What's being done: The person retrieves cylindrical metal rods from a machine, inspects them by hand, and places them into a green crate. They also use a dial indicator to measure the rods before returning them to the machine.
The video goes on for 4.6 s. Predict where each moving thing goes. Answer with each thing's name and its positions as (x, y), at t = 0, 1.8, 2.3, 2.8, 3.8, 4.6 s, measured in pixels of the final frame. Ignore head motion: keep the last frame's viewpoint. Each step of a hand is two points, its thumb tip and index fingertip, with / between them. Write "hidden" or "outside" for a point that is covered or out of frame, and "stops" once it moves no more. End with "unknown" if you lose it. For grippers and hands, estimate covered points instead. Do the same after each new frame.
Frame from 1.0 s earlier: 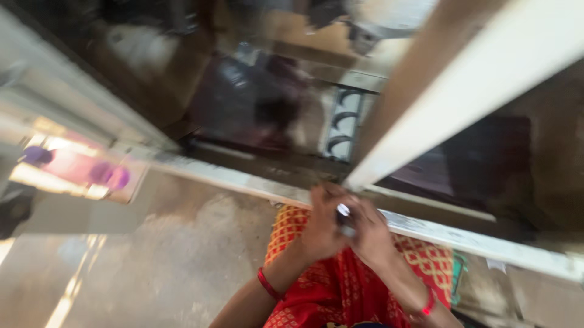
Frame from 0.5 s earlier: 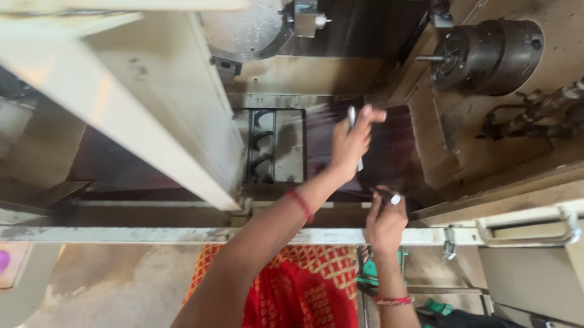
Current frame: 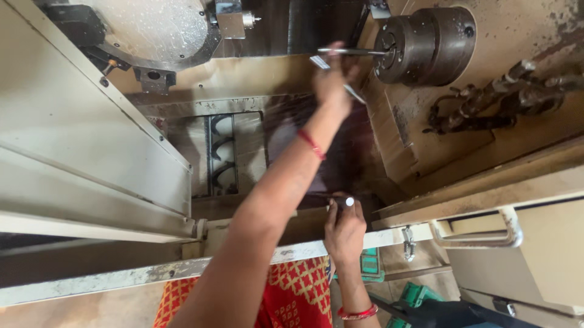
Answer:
cylindrical metal rod: (338, 79) (277, 254) (273, 250) (282, 258) (286, 248) (288, 243)
cylindrical metal rod: (352, 52) (274, 253) (271, 248) (283, 250) (286, 240) (286, 236)
left hand: (335, 51)/(345, 48) (273, 256)/(275, 240) (272, 253)/(274, 235) (277, 259)/(284, 241) (285, 248)/(284, 236) (284, 245)/(286, 232)

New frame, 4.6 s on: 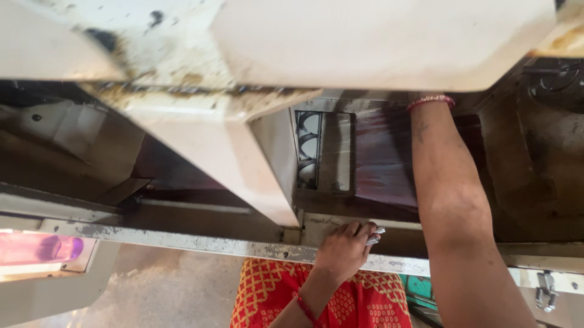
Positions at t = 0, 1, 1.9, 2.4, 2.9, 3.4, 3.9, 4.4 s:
cylindrical metal rod: (371, 241) (372, 246) hidden hidden hidden hidden (110, 305) outside
cylindrical metal rod: (377, 231) (379, 239) hidden hidden hidden hidden (130, 289) outside
cream sliding machine door with windows: hidden (30, 201) (30, 201) (30, 201) (30, 201) outside (11, 263) (92, 309)
cream sliding machine door with windows: (558, 264) (579, 310) hidden hidden (390, 229) (401, 250) (416, 231) (412, 284)
left hand: (368, 241)/(369, 230) (372, 247)/(371, 232) outside/(9, 327) outside outside outside (129, 306)/(143, 287) outside
right hand: (405, 42)/(417, 32) outside unknown

